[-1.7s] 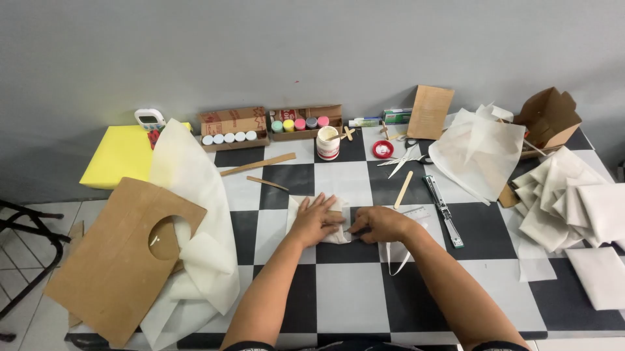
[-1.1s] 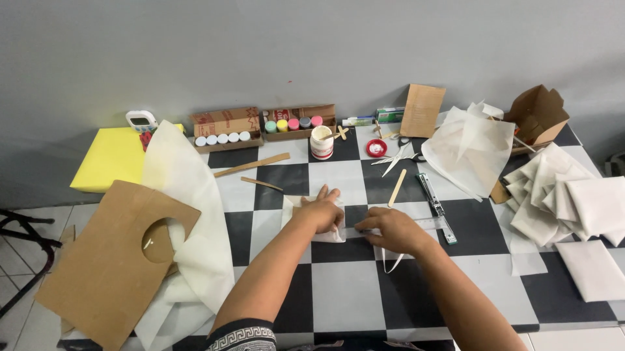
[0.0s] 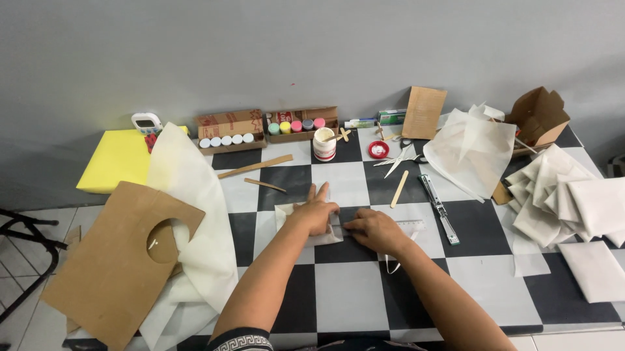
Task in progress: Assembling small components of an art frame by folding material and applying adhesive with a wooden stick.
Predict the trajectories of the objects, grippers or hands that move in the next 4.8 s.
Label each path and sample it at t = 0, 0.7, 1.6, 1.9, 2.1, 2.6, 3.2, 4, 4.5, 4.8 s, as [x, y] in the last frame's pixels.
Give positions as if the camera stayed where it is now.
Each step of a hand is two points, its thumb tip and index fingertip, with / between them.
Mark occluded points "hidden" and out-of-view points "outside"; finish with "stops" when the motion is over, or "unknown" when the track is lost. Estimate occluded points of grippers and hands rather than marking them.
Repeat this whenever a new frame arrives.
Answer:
clear plastic ruler: [383, 229] [378, 220] [401, 216] stops
wooden craft stick: [399, 189] [399, 189] [399, 189] [399, 189] [400, 187] [375, 190] [364, 212] [362, 211] [363, 208] [366, 206]
left hand: [327, 232]/[336, 215] [334, 228]/[326, 206] [343, 209]/[320, 208] [330, 204]/[331, 207] [329, 203]/[330, 206] [334, 206]/[335, 206] [334, 205]/[335, 208] [341, 206]/[334, 207] [342, 211]/[333, 208] [341, 213]/[333, 208]
right hand: [355, 234]/[347, 227] [351, 233]/[344, 229] [347, 224]/[346, 219] [378, 198]/[380, 195] [391, 189]/[401, 185] [376, 194]/[369, 188] [364, 216]/[355, 216] [353, 220]/[349, 221] [354, 219]/[348, 220] [366, 208]/[362, 208]

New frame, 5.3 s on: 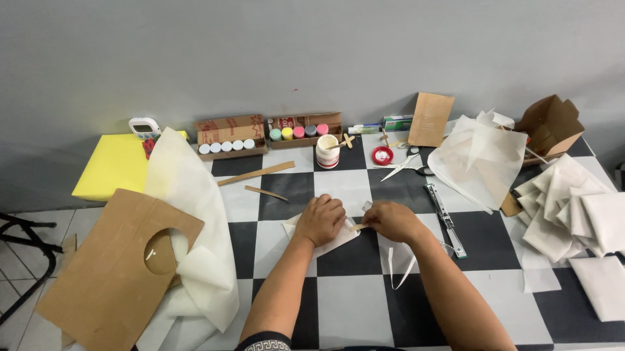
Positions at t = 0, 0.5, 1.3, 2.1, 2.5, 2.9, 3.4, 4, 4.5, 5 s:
wooden craft stick: [370, 224] [369, 218] [368, 225] [364, 221] [365, 220] [355, 206] [350, 209] [353, 213] [341, 211] [344, 206]
left hand: [344, 216]/[339, 218] [345, 217]/[339, 218] [346, 215]/[339, 216] [340, 232]/[340, 217] [340, 233]/[346, 224] [340, 234]/[344, 226] [342, 237]/[329, 206] [343, 236]/[331, 208] stops
right hand: [368, 224]/[363, 223] [372, 218]/[366, 215] [364, 231]/[360, 228] [360, 223]/[355, 222] [368, 220]/[362, 219] [356, 208]/[352, 205] [355, 209]/[350, 206] [352, 212]/[348, 210] [343, 215]/[341, 209] [350, 207]/[347, 208]

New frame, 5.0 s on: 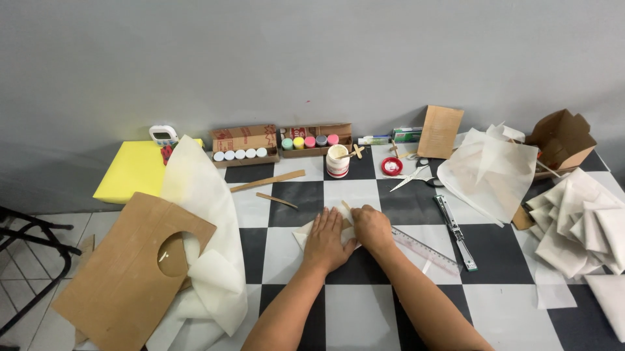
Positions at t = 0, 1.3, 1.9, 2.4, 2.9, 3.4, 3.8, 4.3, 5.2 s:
clear plastic ruler: [416, 247] [408, 245] [382, 236] [378, 235] [375, 237] [373, 238] [373, 238] [377, 239] [397, 257]
wooden craft stick: [353, 215] [385, 203] stops
thin white strip: [420, 277] [395, 302] [393, 299] [391, 305] stops
right hand: [360, 217]/[356, 218] [402, 236]/[395, 222] [362, 223]/[362, 210] [360, 224]/[355, 209] [357, 224]/[353, 209] [356, 229]/[350, 210] [359, 230]/[352, 214] [360, 223]/[355, 207] [384, 239]/[376, 226]

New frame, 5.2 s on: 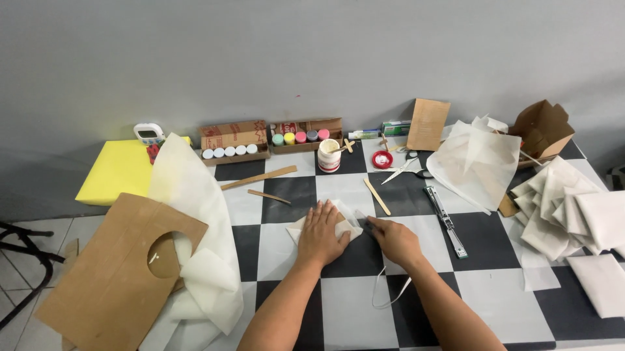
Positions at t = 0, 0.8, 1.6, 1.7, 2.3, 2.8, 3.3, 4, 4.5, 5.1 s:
clear plastic ruler: [391, 249] [386, 244] [386, 241] [386, 240] [370, 241] [385, 241] [388, 251] [389, 261] [429, 240] [429, 240]
left hand: [349, 233]/[334, 209] [349, 234]/[334, 209] [347, 234]/[338, 211] [349, 234]/[332, 206] [346, 237]/[328, 205] [343, 229]/[336, 206] [348, 231]/[333, 206] [339, 226]/[341, 212] [344, 228]/[337, 206] [350, 231]/[332, 208]
right hand: [377, 231]/[369, 219] [370, 236]/[365, 224] [372, 228]/[367, 217] [365, 225]/[360, 215] [350, 228]/[344, 220] [369, 225]/[361, 217] [376, 237]/[368, 228] [371, 255]/[359, 239] [396, 218]/[394, 196] [340, 146]/[336, 153]

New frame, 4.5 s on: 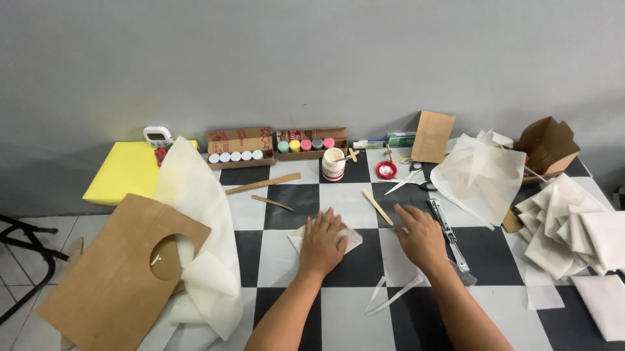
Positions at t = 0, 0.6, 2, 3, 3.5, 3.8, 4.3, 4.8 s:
wooden stick with glue on its tip: [346, 158] [344, 156] [357, 215] [357, 214] [357, 216] [370, 227] [371, 241] [371, 238]
right hand: [398, 230]/[397, 208] [344, 156]/[340, 163] [366, 223]/[358, 219] [362, 217]/[354, 212] [361, 223]/[354, 216] [377, 231]/[370, 226] [376, 240]/[376, 237] [376, 237]/[375, 237]

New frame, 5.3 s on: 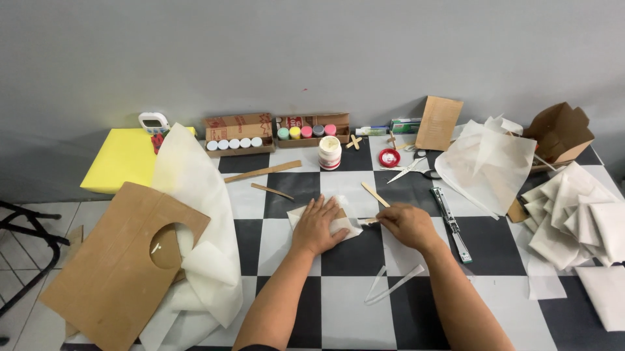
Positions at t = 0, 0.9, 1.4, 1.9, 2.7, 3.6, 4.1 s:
wooden stick with glue on its tip: [374, 220] [371, 226] [359, 211] [366, 226] [363, 217] [360, 219] [351, 205]
right hand: [381, 220]/[380, 219] [389, 236]/[372, 227] [370, 217]/[363, 216] [381, 236]/[369, 233] [365, 223]/[359, 216] [374, 230]/[363, 228] [360, 218]/[347, 206]

